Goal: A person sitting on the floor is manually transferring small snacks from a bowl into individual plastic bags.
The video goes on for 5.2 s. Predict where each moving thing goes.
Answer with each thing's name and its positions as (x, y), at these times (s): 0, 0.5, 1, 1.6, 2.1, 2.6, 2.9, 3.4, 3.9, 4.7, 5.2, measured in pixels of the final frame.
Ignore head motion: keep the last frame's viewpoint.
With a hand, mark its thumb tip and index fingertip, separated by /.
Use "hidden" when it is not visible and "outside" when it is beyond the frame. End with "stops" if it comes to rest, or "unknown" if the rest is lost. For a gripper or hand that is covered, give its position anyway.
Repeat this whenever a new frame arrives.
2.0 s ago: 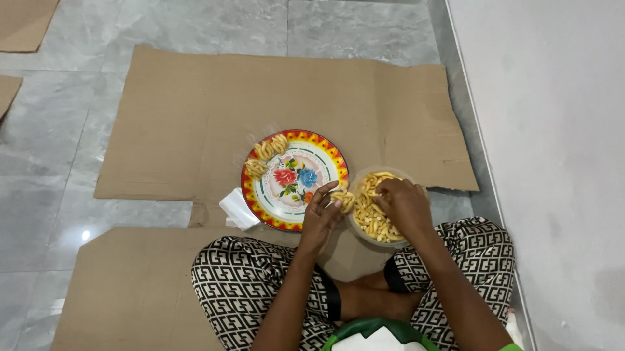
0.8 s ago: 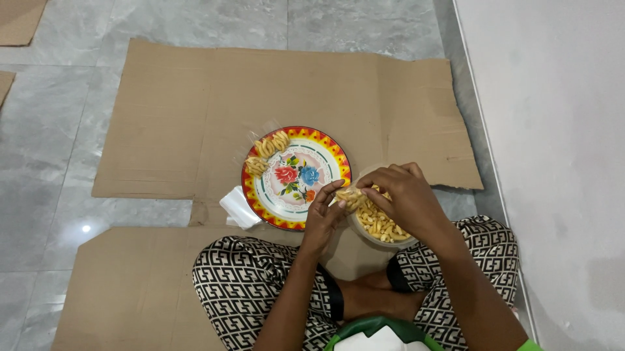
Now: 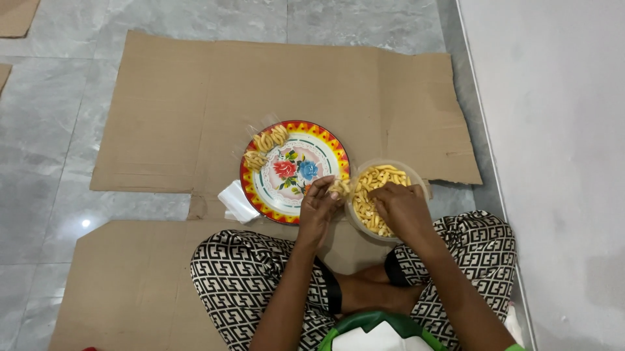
small clear plastic snack bag: (340, 188) (341, 189) (345, 192) (347, 195) (347, 196) (349, 194) (343, 189) (323, 185) (270, 167) (273, 138) (299, 130)
left hand: (337, 193)/(333, 178) (342, 199)/(340, 180) (344, 199)/(340, 179) (347, 201)/(345, 180) (350, 202)/(347, 181) (350, 201)/(347, 181) (344, 199)/(341, 178) (326, 192)/(316, 183) (276, 180)/(259, 163) (273, 144)/(266, 135) (298, 134)/(291, 121)
right hand: (378, 204)/(372, 199) (368, 200)/(370, 197) (368, 201)/(370, 195) (389, 185)/(385, 175) (367, 185)/(354, 191) (379, 182)/(359, 179) (398, 179)/(385, 170) (399, 204)/(397, 188) (398, 210)/(401, 189) (395, 208)/(396, 191) (393, 210)/(393, 193)

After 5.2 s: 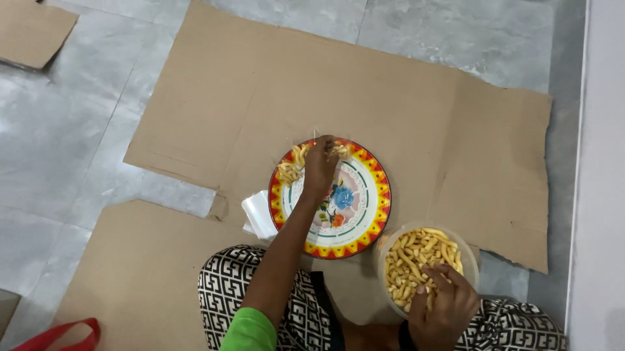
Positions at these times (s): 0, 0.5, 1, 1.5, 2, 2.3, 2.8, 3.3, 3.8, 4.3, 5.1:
left hand: (337, 157)/(333, 140) (338, 155)/(336, 135) (332, 151)/(331, 122) (335, 156)/(337, 129) (333, 163)/(341, 136) (337, 158)/(332, 157) (245, 203)/(235, 195) (244, 198)/(237, 190) (240, 206)/(243, 203) (256, 199)/(256, 197) (266, 198)/(264, 184)
right hand: (421, 286)/(428, 268) (420, 287)/(425, 269) (422, 286)/(427, 269) (421, 288)/(427, 270) (421, 286)/(427, 268) (420, 285)/(427, 272) (427, 299)/(437, 290) (445, 309)/(453, 313) (453, 311)/(457, 301) (443, 311)/(445, 302) (437, 306)/(443, 308)

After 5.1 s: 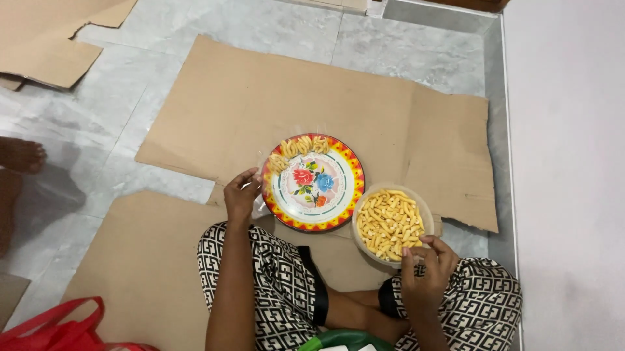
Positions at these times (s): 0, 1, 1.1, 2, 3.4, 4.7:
small clear plastic snack bag: (259, 181) (266, 183) (269, 183) (355, 234) (375, 240) (369, 238)
left hand: (259, 181)/(257, 170) (264, 180)/(263, 176) (268, 180)/(266, 176) (347, 232)/(346, 231) (354, 237)/(357, 227) (350, 238)/(349, 235)
right hand: (405, 252)/(410, 252) (390, 253)/(392, 242) (391, 253)/(394, 240) (363, 263)/(368, 238) (391, 253)/(385, 244) (387, 254)/(382, 247)

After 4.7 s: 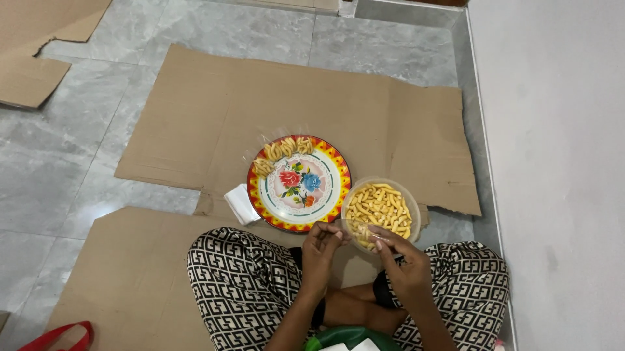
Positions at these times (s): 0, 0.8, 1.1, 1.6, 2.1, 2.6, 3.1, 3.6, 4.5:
small clear plastic snack bag: (358, 234) (364, 237) (363, 239) (361, 236) (355, 227) (349, 221) (334, 213) stops
left hand: (340, 236)/(338, 233) (342, 238)/(345, 228) (340, 238)/(347, 227) (352, 252)/(355, 210) (346, 236)/(362, 215) (347, 235)/(355, 212) (335, 223)/(339, 197) (339, 223)/(338, 196) (340, 223)/(338, 196)
right hand: (376, 248)/(372, 242) (371, 255)/(356, 248) (366, 261)/(355, 238) (367, 257)/(362, 223) (362, 260)/(351, 235) (353, 254)/(347, 229) (390, 213)/(383, 205) (391, 204)/(390, 199) (350, 211)/(347, 203)

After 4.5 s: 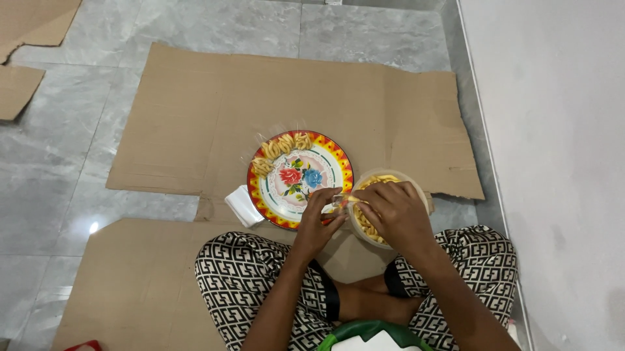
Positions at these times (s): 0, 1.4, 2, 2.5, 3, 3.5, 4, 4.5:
right hand: (358, 204)/(355, 196) (370, 204)/(370, 199) (382, 208)/(373, 204) (362, 212)/(364, 200) (368, 210)/(366, 206) (374, 203)/(372, 201) (370, 199)/(365, 193) (361, 216)/(360, 211)

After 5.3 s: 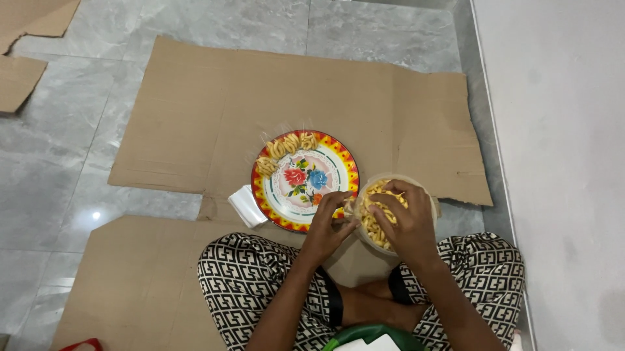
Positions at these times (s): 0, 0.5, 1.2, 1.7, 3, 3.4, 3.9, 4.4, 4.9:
yellow snack stick: hidden hidden hidden hidden (369, 206) (364, 205) (359, 212) (356, 214) (354, 211)
left hand: (359, 223)/(354, 194) (353, 217)/(342, 186) (335, 204)/(354, 198) (344, 209)/(361, 204) (345, 207)/(357, 202) (357, 221)/(359, 208) (358, 223)/(360, 208) (355, 221)/(356, 208) (351, 218)/(352, 207)
right hand: (372, 205)/(372, 199) (371, 226)/(368, 222) (402, 189)/(403, 194) (374, 189)/(379, 188) (378, 210)/(385, 211) (376, 210)/(382, 212) (370, 217)/(372, 214) (376, 218)/(372, 216) (374, 210)/(360, 208)

